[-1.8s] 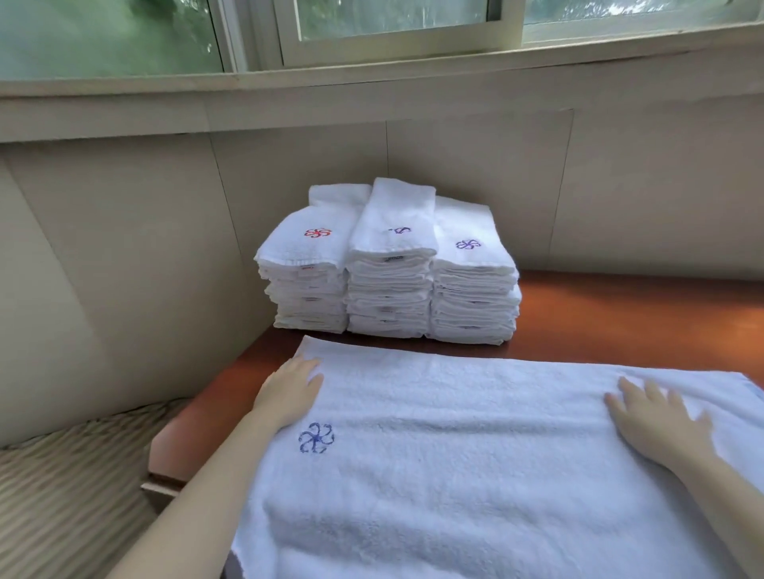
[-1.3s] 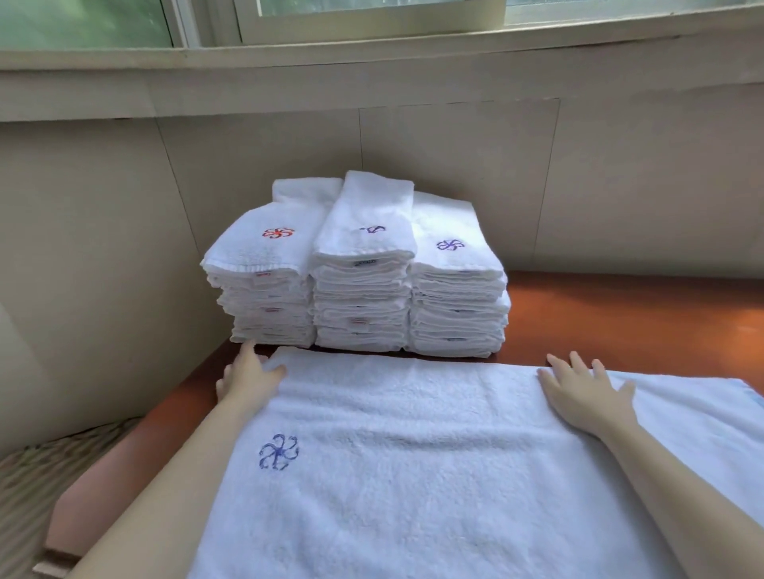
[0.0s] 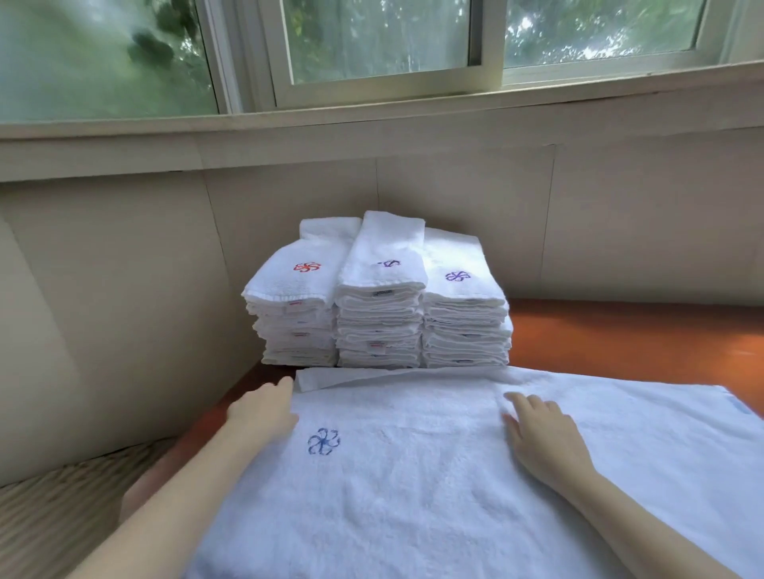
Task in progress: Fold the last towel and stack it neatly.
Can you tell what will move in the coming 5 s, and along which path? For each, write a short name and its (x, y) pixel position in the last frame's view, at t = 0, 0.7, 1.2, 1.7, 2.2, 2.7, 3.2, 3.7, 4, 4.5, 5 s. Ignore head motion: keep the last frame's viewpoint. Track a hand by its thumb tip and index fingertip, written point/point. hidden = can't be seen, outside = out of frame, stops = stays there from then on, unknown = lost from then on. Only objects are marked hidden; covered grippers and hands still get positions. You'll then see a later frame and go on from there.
white towel with blue flower emblem: (501, 478) (519, 464) (525, 507) (534, 532) (523, 533) (481, 501) (512, 496) (484, 508) (479, 503) (474, 503) (536, 496)
left hand: (291, 409)/(280, 394) (294, 369)/(309, 351) (266, 450)/(292, 445) (245, 454)/(258, 460) (333, 444)/(329, 417) (712, 509)/(702, 474) (747, 534)/outside (635, 516)/(612, 446) (632, 512)/(600, 434) (632, 514)/(603, 440) (457, 453)/(434, 416)
right hand: (507, 413)/(504, 393) (600, 373)/(599, 366) (616, 454)/(613, 450) (625, 504)/(608, 505) (637, 451)/(620, 446) outside outside outside outside outside (517, 436)/(521, 413)

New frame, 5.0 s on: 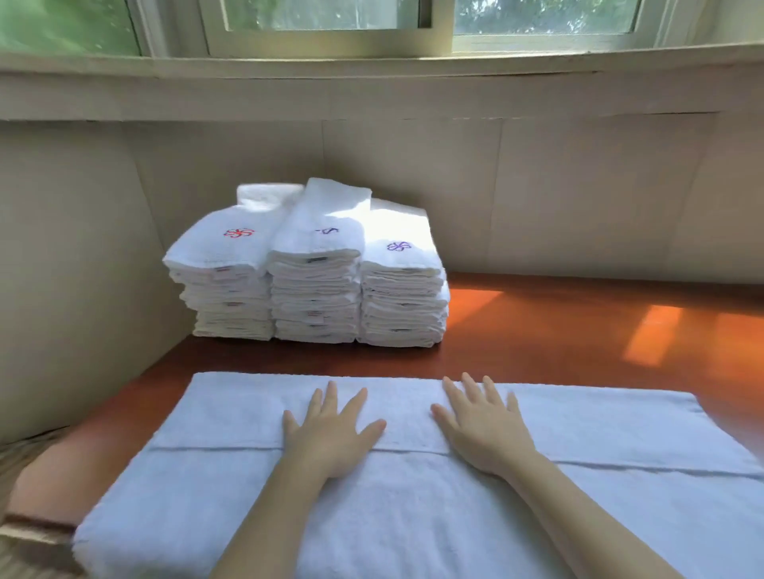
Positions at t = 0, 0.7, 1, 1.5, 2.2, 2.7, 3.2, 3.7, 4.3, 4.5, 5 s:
white towel with blue flower emblem: (436, 466) (436, 466) (427, 438) (422, 446) (452, 458) (452, 480) (418, 415) (418, 401) (438, 415) (435, 438) (434, 442)
left hand: (380, 418)/(362, 384) (230, 387)/(196, 377) (218, 366)/(194, 355) (224, 362)/(203, 342) (278, 452)/(283, 403) (138, 520)/(162, 509) (188, 363)/(176, 379) (201, 355)/(196, 367) (355, 383)/(349, 363) (352, 394)/(353, 368) (458, 412)/(451, 384)
right hand: (438, 400)/(447, 379) (457, 407)/(454, 402) (424, 393)/(421, 391) (416, 393)/(417, 378) (350, 538)/(339, 454) (395, 515)/(365, 502) (411, 375)/(420, 383) (399, 357)/(415, 362) (542, 396)/(569, 403) (638, 471)/(671, 466) outside

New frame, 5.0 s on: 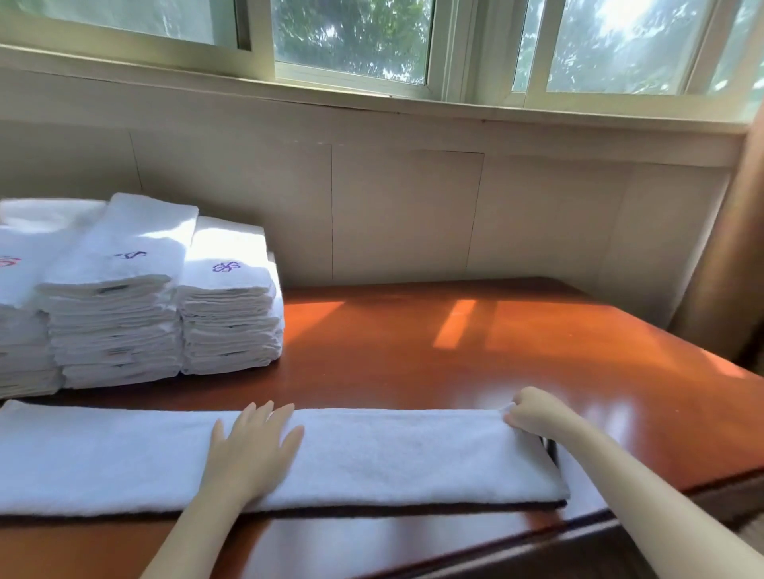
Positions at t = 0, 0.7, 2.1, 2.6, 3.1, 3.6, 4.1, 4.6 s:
white towel with blue flower emblem: (269, 460) (263, 466) (308, 464) (293, 465) (306, 455) (327, 459) (374, 433) (426, 444)
left hand: (294, 423)/(290, 397) (344, 473)/(341, 420) (41, 470)/(56, 463) outside (136, 420)/(150, 405) (227, 458)/(216, 411) (271, 435)/(244, 396) (325, 441)/(275, 401)
right hand: (517, 416)/(528, 417) (415, 411)/(416, 387) (201, 456)/(207, 424) (211, 424)/(199, 435) (257, 448)/(260, 409) (295, 417)/(303, 399) (444, 398)/(430, 375) (521, 422)/(511, 404)

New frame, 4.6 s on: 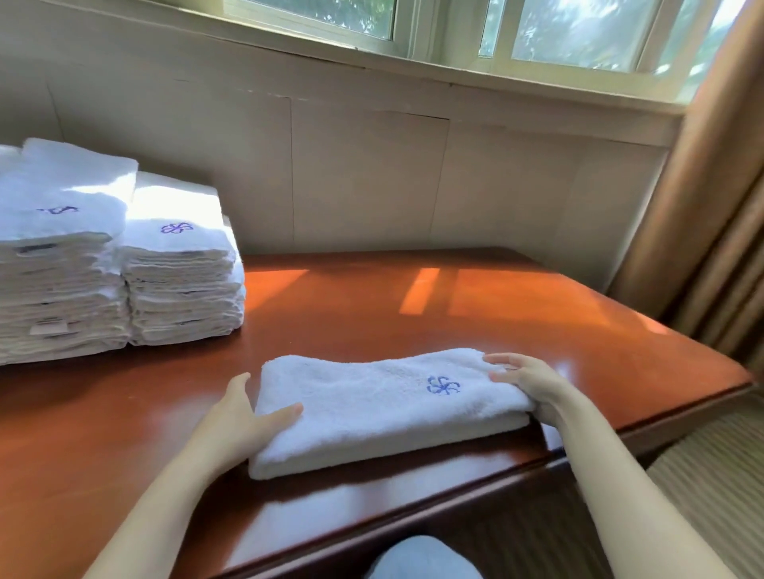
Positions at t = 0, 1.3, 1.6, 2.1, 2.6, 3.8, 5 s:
white towel with blue flower emblem: (400, 404) (382, 408) (385, 407) (360, 383) (308, 405) (300, 434) (186, 213)
left hand: (299, 406)/(242, 369) (333, 395)/(308, 365) (325, 461)/(323, 386) (283, 380)/(281, 372) (264, 375)/(259, 371) (248, 413)/(264, 367) (128, 211)/(136, 219)
right hand: (487, 379)/(479, 364) (443, 368)/(441, 349) (448, 362)/(443, 349) (378, 354)/(389, 355) (347, 366)/(353, 367) (320, 387)/(307, 363) (206, 214)/(218, 206)

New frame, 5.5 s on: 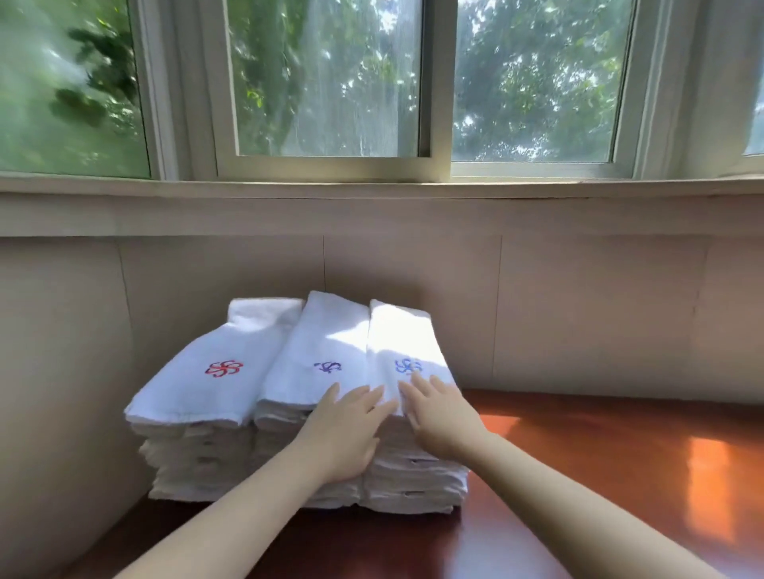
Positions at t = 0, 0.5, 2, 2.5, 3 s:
left hand: (377, 433)/(393, 395) (378, 389)/(378, 364) (330, 322)/(313, 309) (326, 325)/(316, 312) (300, 309)/(301, 293)
right hand: (407, 405)/(399, 378) (452, 409)/(439, 396) (362, 331)/(368, 330) (333, 329)/(348, 315) (310, 332)/(313, 321)

